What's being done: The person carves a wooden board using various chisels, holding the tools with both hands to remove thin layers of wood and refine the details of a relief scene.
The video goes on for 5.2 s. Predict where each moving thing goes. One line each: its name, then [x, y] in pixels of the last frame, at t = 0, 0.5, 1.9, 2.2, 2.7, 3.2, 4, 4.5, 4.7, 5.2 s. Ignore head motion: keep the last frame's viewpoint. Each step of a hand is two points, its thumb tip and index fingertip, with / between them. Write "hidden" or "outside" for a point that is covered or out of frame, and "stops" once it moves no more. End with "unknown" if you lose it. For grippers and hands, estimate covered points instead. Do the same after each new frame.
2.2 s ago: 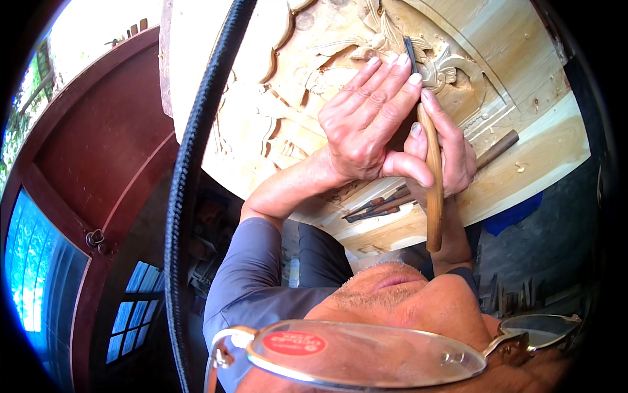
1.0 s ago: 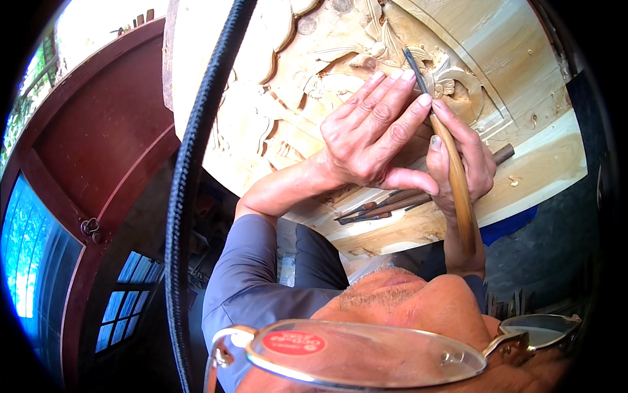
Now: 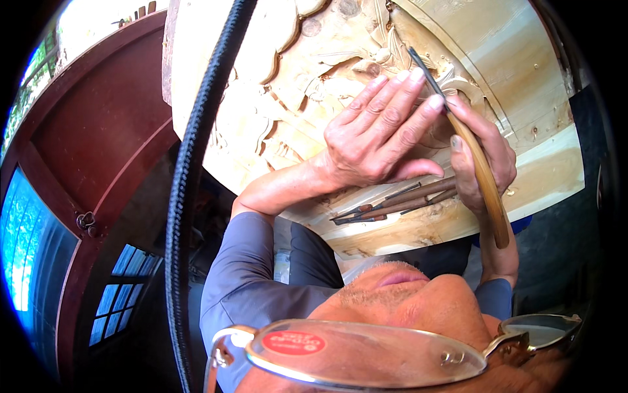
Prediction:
long wooden-handled carving chisel: [474, 145] [474, 144] [475, 146] [473, 142] [479, 144] [461, 144] [463, 161] [434, 168] [432, 168] [426, 172]
left hand: [438, 170]/[435, 96] [439, 163]/[432, 95] [439, 164]/[428, 90] [440, 164]/[424, 86] [438, 173]/[424, 89] [426, 207]/[417, 86] [430, 198]/[427, 111] [425, 202]/[416, 104] [424, 202]/[415, 104] [419, 219]/[409, 104]
right hand: [458, 134]/[457, 100] [459, 135]/[456, 101] [454, 124]/[448, 95] [447, 121]/[444, 91] [454, 123]/[447, 91] [438, 120]/[440, 91] [452, 147]/[461, 113] [423, 146]/[434, 120] [421, 145]/[432, 122] [415, 143]/[426, 119]

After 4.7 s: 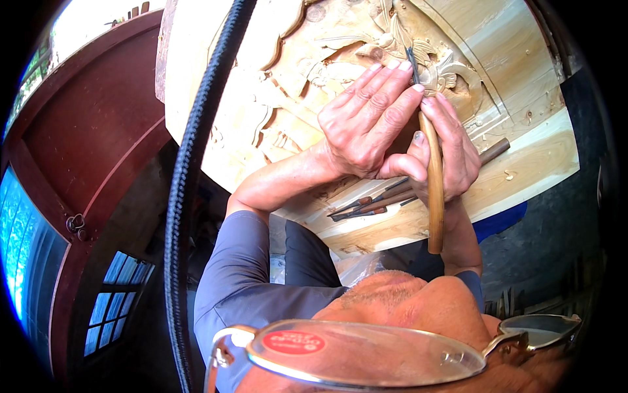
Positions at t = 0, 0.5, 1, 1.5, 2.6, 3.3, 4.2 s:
long wooden-handled carving chisel: [434, 147] [428, 151] [444, 147] [449, 136] [448, 146] [436, 149] [465, 139]
left hand: [429, 181]/[413, 86] [425, 200]/[408, 86] [436, 191]/[413, 87] [436, 178]/[412, 75] [434, 182]/[420, 85] [429, 195]/[413, 88] [440, 179]/[425, 89]
right hand: [422, 125]/[431, 102] [415, 123]/[425, 99] [427, 118]/[434, 95] [433, 113]/[436, 87] [436, 126]/[441, 101] [422, 122]/[431, 99] [447, 106]/[463, 76]

